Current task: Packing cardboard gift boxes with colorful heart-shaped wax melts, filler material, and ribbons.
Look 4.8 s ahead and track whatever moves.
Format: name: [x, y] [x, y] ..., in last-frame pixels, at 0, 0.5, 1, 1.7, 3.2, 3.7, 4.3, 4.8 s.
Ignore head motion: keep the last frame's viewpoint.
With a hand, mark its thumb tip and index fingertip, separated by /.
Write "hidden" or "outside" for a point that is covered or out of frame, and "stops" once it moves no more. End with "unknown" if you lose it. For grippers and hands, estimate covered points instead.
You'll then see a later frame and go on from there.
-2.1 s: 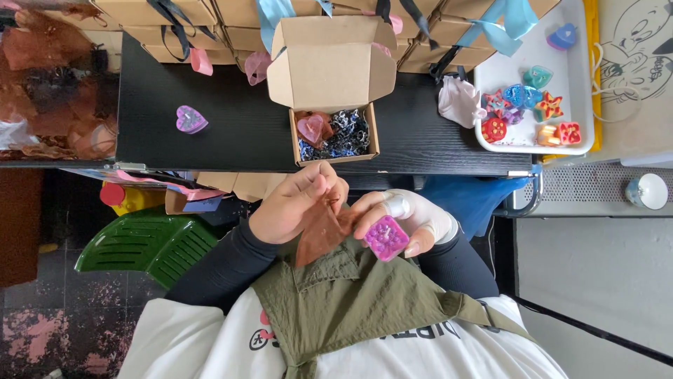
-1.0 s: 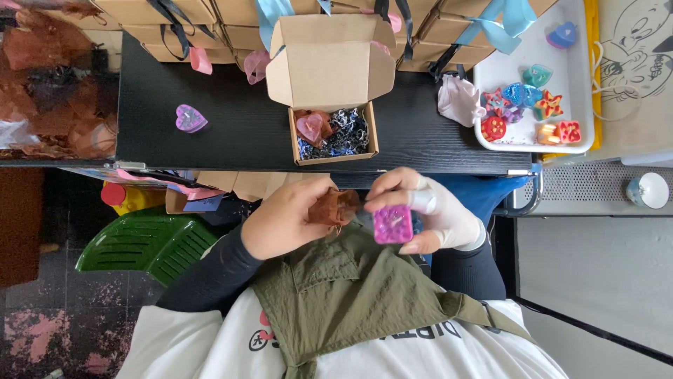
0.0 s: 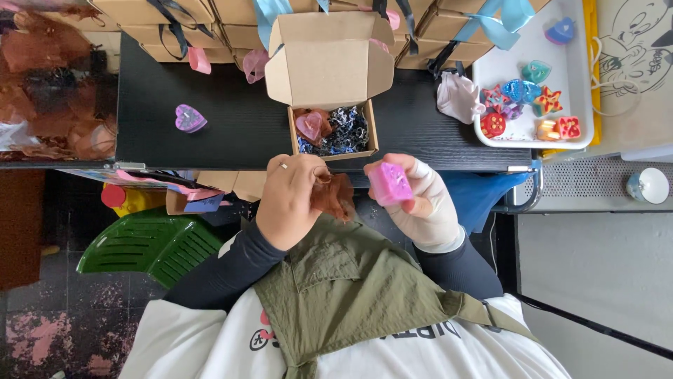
pink square wax melt: [390, 183] [352, 198] [347, 196] [349, 189] [321, 207] [354, 150] [340, 150] [339, 147]
brown organza pouch: [333, 196] [327, 197] [344, 198] [351, 197] [327, 204] [356, 144] [337, 145] [339, 139]
purple heart wax melt: [189, 119] [189, 119] [189, 119] [189, 119] [189, 119] [189, 119] [189, 119] [204, 124]
left hand: [332, 193]/[325, 172] [326, 190]/[324, 171] [358, 216]/[341, 173] [355, 218]/[357, 157] [307, 163]/[327, 150] [318, 169]/[307, 157] [284, 161]/[271, 144] [237, 138]/[205, 110]
right hand: [410, 204]/[388, 163] [364, 219]/[350, 175] [365, 212]/[353, 170] [364, 208]/[381, 196] [357, 222]/[365, 182] [362, 142]/[365, 125] [345, 139]/[335, 119] [370, 155]/[376, 146]

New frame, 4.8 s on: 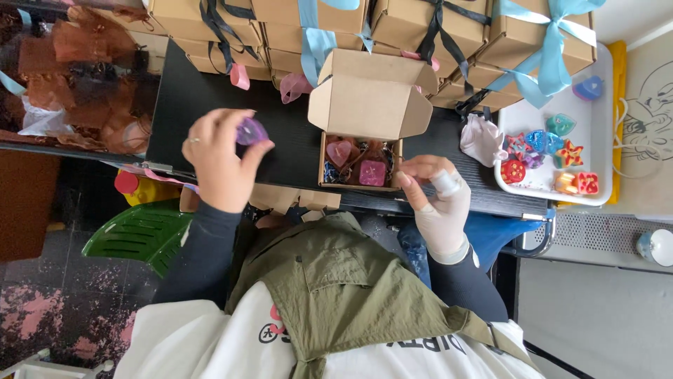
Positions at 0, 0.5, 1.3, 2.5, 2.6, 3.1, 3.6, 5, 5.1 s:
purple heart wax melt: [250, 132] [378, 209] [369, 213] [364, 217] [361, 220] [362, 215] [375, 161] [381, 221] [381, 219]
brown organza pouch: hidden hidden hidden [144, 78] [181, 96] [338, 182] [342, 150] [353, 222] [349, 220]
left hand: [270, 146]/[246, 116] [333, 189]/[324, 137] [149, 117]/[143, 99] [149, 85]/[123, 82] [183, 101]/[148, 93] [319, 191]/[307, 187] [343, 166]/[323, 149] [356, 202]/[358, 188] [350, 202]/[358, 188]
right hand: [396, 179]/[403, 170] [383, 228]/[371, 189] [377, 227]/[367, 195] [369, 234]/[360, 191] [365, 241]/[355, 200] [356, 242]/[352, 196] [369, 179]/[371, 139] [379, 248]/[371, 202] [376, 247]/[371, 201]

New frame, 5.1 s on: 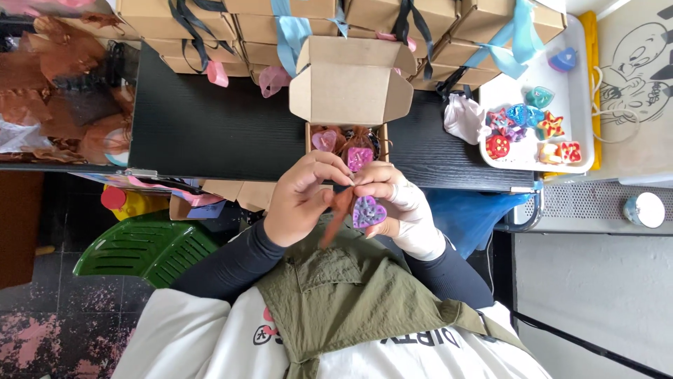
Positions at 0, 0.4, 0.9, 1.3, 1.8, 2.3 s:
purple heart wax melt: [367, 213] [367, 219] [365, 231] [356, 228] [360, 240] [373, 221]
brown organza pouch: [336, 216] [330, 215] [338, 224] [319, 218] [320, 230] [329, 210]
left hand: [335, 198]/[343, 183] [345, 199]/[336, 188] [332, 196]/[338, 192] [327, 183]/[330, 161] [308, 200]/[349, 164] [333, 229]/[344, 201]
right hand: [366, 241]/[358, 196] [366, 245]/[356, 202] [371, 260]/[352, 221] [362, 260]/[345, 219] [365, 267]/[348, 229] [371, 249]/[366, 205]

